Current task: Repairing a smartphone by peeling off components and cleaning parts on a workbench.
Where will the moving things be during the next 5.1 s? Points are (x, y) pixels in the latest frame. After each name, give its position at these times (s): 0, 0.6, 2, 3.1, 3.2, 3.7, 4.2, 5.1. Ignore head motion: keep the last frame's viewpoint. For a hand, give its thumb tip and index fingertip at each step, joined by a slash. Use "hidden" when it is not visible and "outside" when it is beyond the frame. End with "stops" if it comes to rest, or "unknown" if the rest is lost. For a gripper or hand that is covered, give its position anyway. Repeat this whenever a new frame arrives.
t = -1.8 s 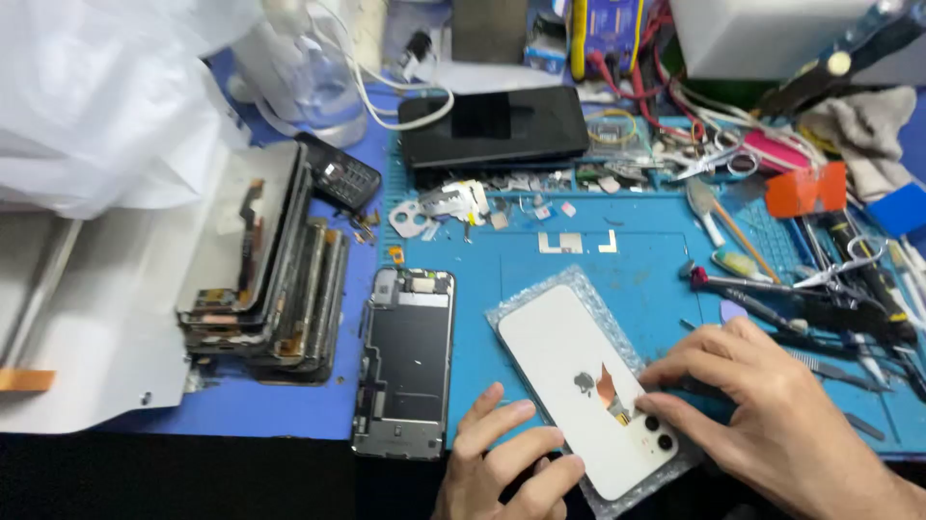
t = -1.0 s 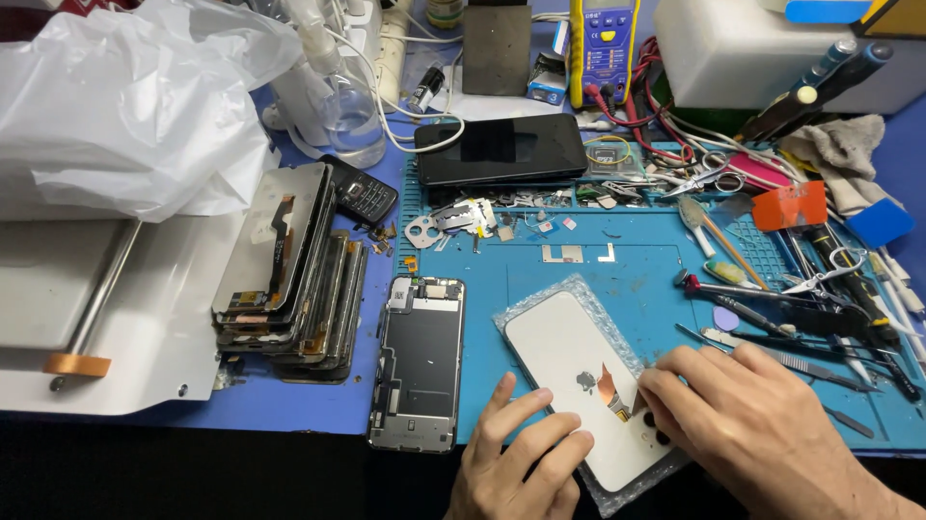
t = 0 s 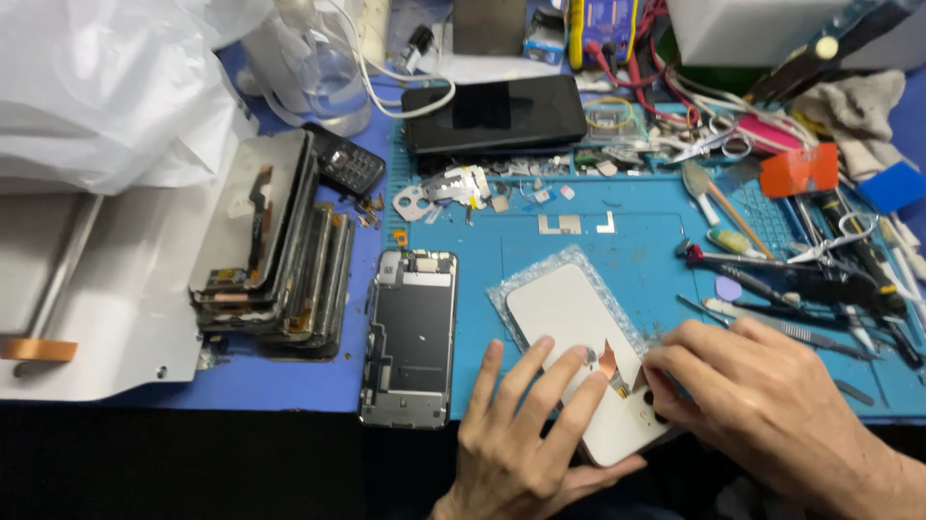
white iPhone with cracked back: (586, 363) (556, 347) (563, 333) (563, 333) (563, 333) (563, 333) (563, 333) (532, 375)
bubble wrap sleeve: (590, 354) (560, 340) (566, 330) (566, 330) (566, 330) (566, 330) (566, 330) (538, 370)
left hand: (638, 466)/(600, 377) (638, 428)/(517, 314) (654, 459)/(535, 314) (635, 454)/(537, 320) (630, 456)/(543, 322) (605, 439)/(554, 330) (610, 440)/(561, 337) (526, 481)/(509, 471)
right hand: (658, 389)/(655, 357) (632, 378)/(628, 355) (803, 458)/(796, 460) outside (830, 506)/(863, 506) (801, 442)/(792, 426) (686, 360)/(678, 329) (697, 351)/(697, 326)

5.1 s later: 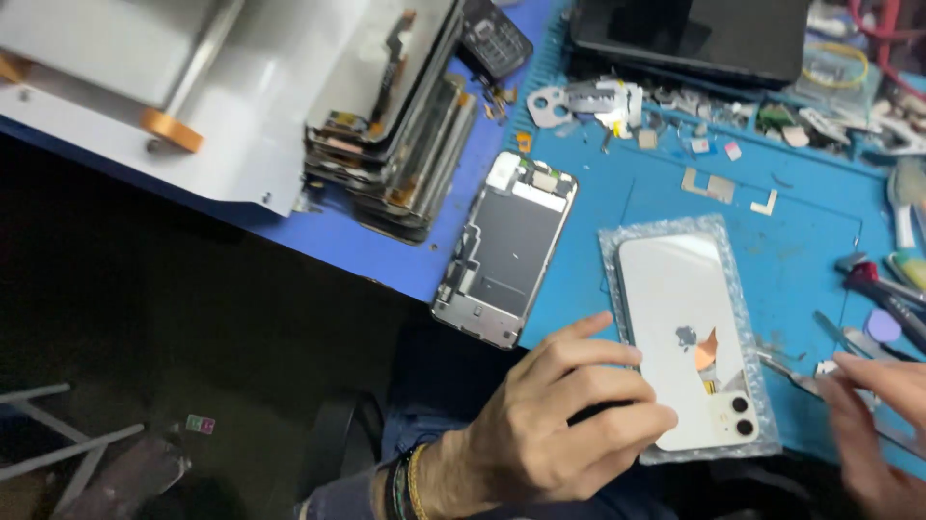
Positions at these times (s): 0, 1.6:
left hand: (662, 433)/(659, 418) (459, 468)/(453, 382)

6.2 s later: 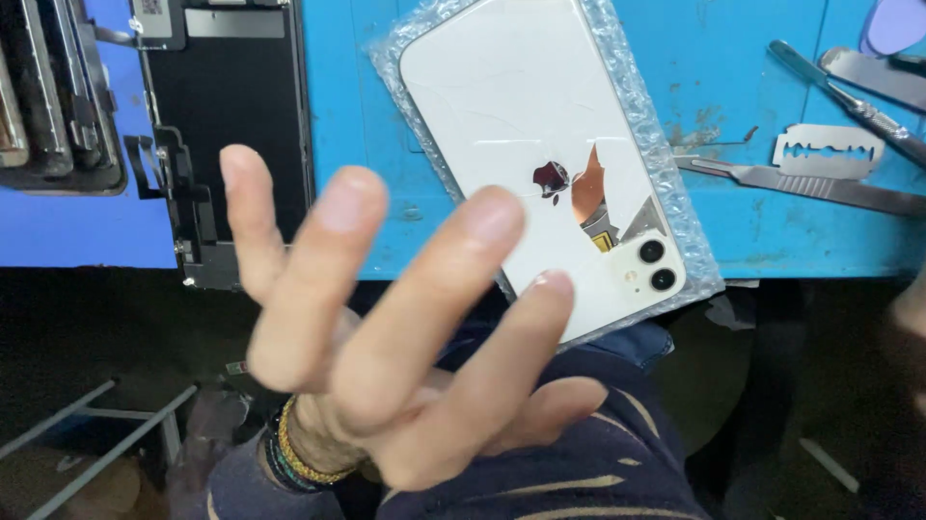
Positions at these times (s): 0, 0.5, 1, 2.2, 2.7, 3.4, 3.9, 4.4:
white iPhone with cracked back: (541, 162) (541, 162) (541, 162) (598, 175) (563, 143) stops
bubble wrap sleeve: (547, 159) (547, 159) (547, 159) (598, 174) (571, 144) stops
double-edge razor blade: (828, 150) (828, 150) (828, 150) (866, 169) (879, 160) (903, 142) outside hidden
left hand: (558, 417)/(550, 284) (545, 406)/(549, 391) (479, 333)/(431, 269) (628, 387)/(648, 367) (544, 386)/(471, 334) (528, 449)/(529, 459) (526, 372)/(515, 369) (533, 443)/(536, 457)

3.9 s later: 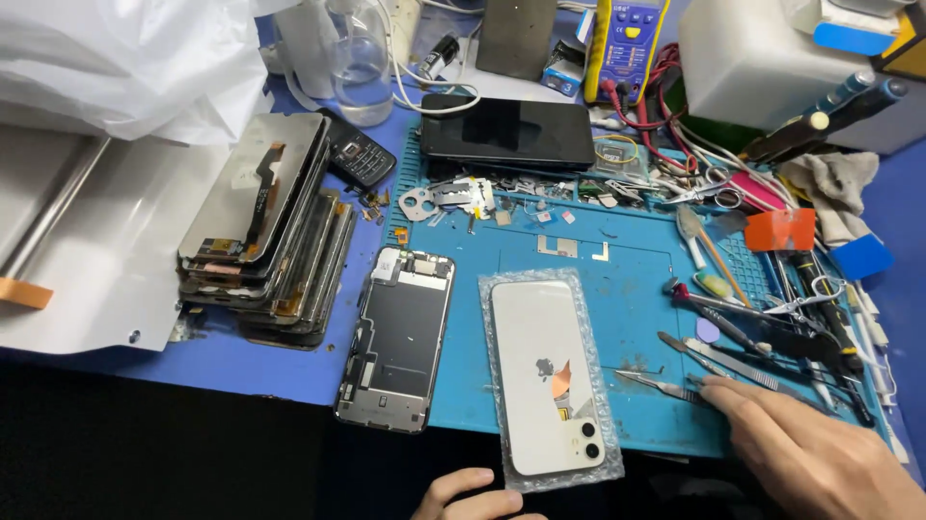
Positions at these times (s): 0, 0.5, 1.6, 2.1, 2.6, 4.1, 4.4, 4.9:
white iPhone with cracked back: (547, 374) (547, 374) (547, 374) (556, 393) (570, 409) stops
bubble wrap sleeve: (551, 377) (551, 377) (551, 377) (559, 392) (595, 413) (585, 418) stops
double-edge razor blade: (720, 390) (739, 386) hidden (721, 456) (712, 448) (701, 451) (698, 452) (674, 448)
left hand: (536, 505)/(530, 502) outside (558, 504)/(564, 514) (544, 475)/(550, 457) outside/(542, 393) (615, 487)/(542, 384) (594, 463)/(538, 384) (606, 466)/(535, 384)
right hand: (737, 433)/(715, 388) (735, 390)/(740, 370) unknown

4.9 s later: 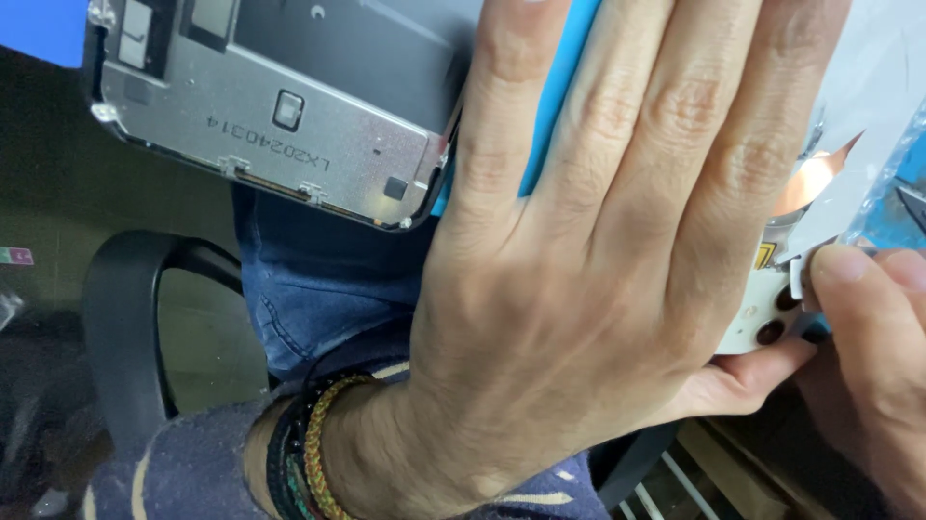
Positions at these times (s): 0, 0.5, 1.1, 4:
double-edge razor blade: (810, 276) (796, 277) (783, 277) (874, 307)
left hand: (780, 300)/(780, 26) (782, 311)/(771, 34) (762, 301)/(761, 19) (774, 338)/outside

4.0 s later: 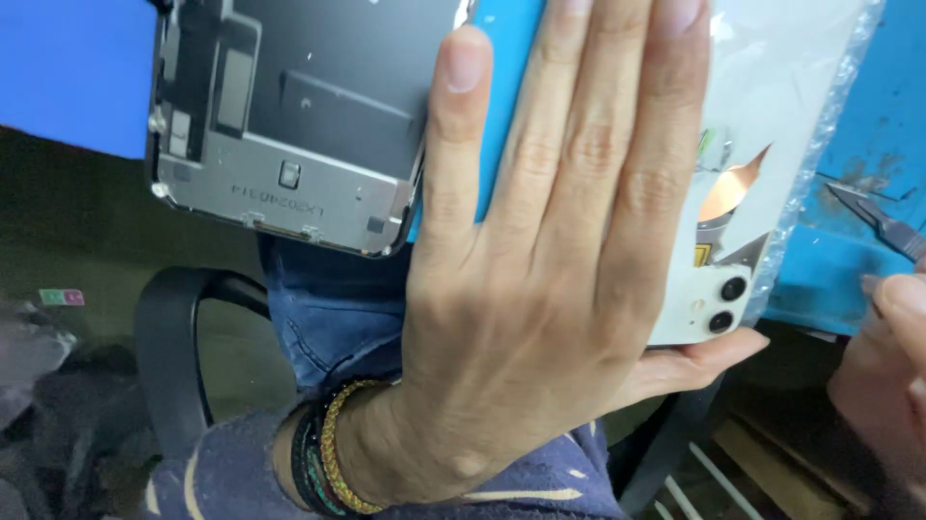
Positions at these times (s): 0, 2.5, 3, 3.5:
double-edge razor blade: (872, 290) (833, 222) stops
left hand: (735, 339)/(669, 20) (724, 292)/(697, 45) (725, 283)/(691, 44) (731, 291)/(694, 49)

